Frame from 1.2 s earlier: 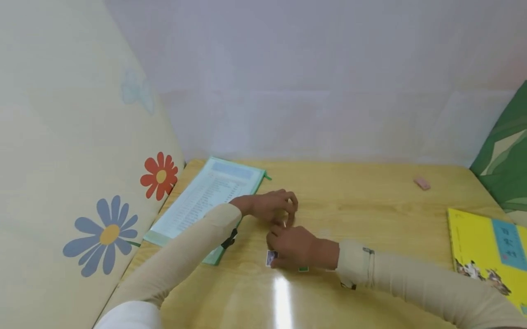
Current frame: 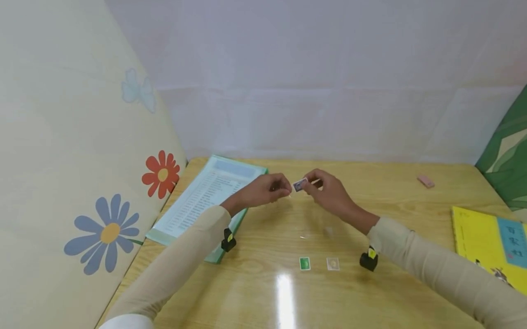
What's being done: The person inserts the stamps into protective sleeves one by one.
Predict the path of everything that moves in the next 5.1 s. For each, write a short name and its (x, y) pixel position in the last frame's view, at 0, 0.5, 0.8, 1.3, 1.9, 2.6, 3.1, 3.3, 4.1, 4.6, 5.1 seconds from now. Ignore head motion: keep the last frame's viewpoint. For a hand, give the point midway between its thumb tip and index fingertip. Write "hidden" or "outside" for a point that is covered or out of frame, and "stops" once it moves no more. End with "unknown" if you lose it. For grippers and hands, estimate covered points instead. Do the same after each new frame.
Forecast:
purple stamp: (301, 185) (301, 189) (301, 189) (310, 175) (310, 170) (305, 168) stops
clear plastic stamp sleeve: (289, 192) (295, 191) (294, 186) (295, 181) (298, 180) (299, 178) (299, 176) stops
left hand: (274, 190) (279, 190) (279, 183) (277, 179) (279, 179) (281, 181) (279, 178) stops
right hand: (284, 182) (285, 188) (284, 189) (291, 174) (292, 168) (287, 167) stops

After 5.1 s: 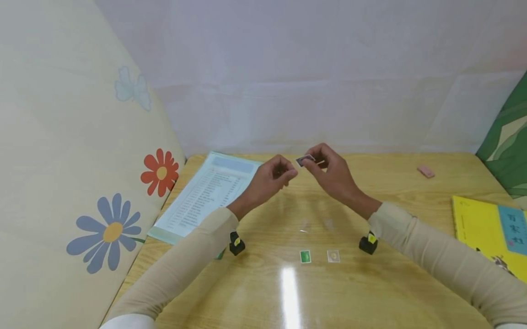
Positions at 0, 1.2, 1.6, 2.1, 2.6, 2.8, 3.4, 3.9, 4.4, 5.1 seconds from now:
purple stamp: (305, 161) (299, 164) (295, 166) (294, 167) (293, 170) (292, 171) (293, 188) (282, 213) stops
clear plastic stamp sleeve: (297, 167) (296, 167) (295, 167) (294, 168) (293, 170) (292, 172) (293, 188) (282, 213) stops
left hand: (277, 171) (277, 169) (278, 169) (276, 167) (277, 170) (277, 174) (276, 188) (263, 211) (264, 203) (276, 212)
right hand: (287, 160) (285, 160) (285, 161) (284, 163) (280, 166) (279, 168) (278, 177) (288, 211) (288, 222) (286, 221)

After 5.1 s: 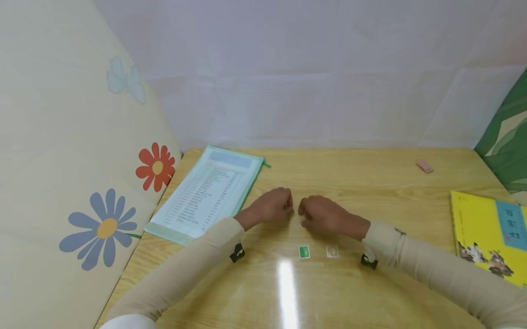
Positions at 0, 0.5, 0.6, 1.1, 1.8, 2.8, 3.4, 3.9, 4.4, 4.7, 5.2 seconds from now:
green stamp: (304, 252) (304, 252) (304, 252) (304, 252) (304, 252) (303, 250) (304, 246) (306, 243) (312, 197) (311, 190) (308, 192)
clear plastic stamp sleeve: (300, 218) (297, 215) (298, 211) (298, 205) (299, 204) (295, 204) (296, 205) (297, 205) (299, 199) stops
left hand: (274, 207) (282, 207) (282, 207) (280, 202) (282, 203) (278, 203) (279, 204) (279, 203) (281, 198) stops
right hand: (284, 217) (283, 209) (282, 208) (284, 203) (284, 198) (288, 244) (282, 244) (285, 238) (295, 194) (295, 188) (291, 190)

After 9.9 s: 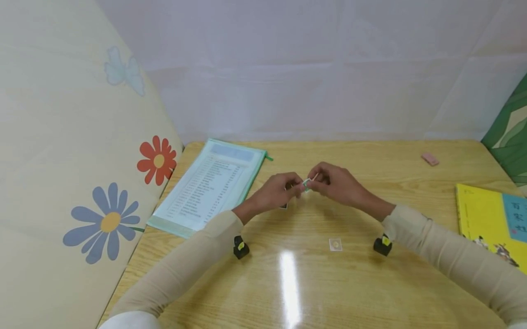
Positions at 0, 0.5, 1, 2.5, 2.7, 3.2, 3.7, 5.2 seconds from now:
green stamp: (306, 184) (303, 183) (305, 189) (307, 206) (307, 206) hidden hidden hidden
pale orange stamp: (335, 245) (335, 245) (335, 245) (335, 245) (335, 245) (333, 246) hidden (329, 200)
clear plastic stamp sleeve: (305, 186) (302, 183) (305, 190) (307, 206) (307, 206) hidden hidden hidden
clear plastic stamp sleeve: (331, 215) (331, 215) (331, 215) (331, 215) (331, 215) (331, 215) (328, 215) (323, 204)
left hand: (287, 187) (284, 182) (287, 189) (292, 196) (297, 198) (313, 211) (310, 211) (304, 202)
right hand: (292, 180) (291, 179) (288, 183) (318, 239) (319, 239) (317, 242) (313, 239) (309, 198)

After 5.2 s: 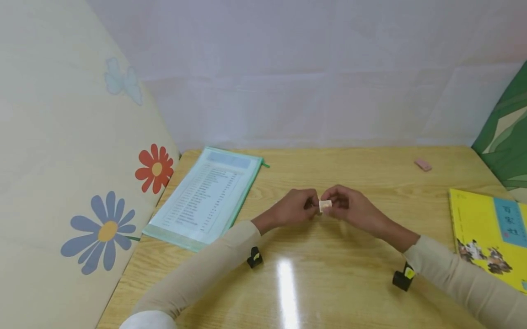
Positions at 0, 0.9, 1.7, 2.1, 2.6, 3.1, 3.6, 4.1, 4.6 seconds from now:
pale orange stamp: (325, 206) (321, 205) (323, 200) (327, 195) (328, 187) (325, 190) (324, 191) stops
clear plastic stamp sleeve: (319, 209) (318, 210) (320, 204) (322, 202) (320, 199) stops
right hand: (305, 204) (301, 206) (304, 202) (305, 193) (308, 186) (306, 190) stops

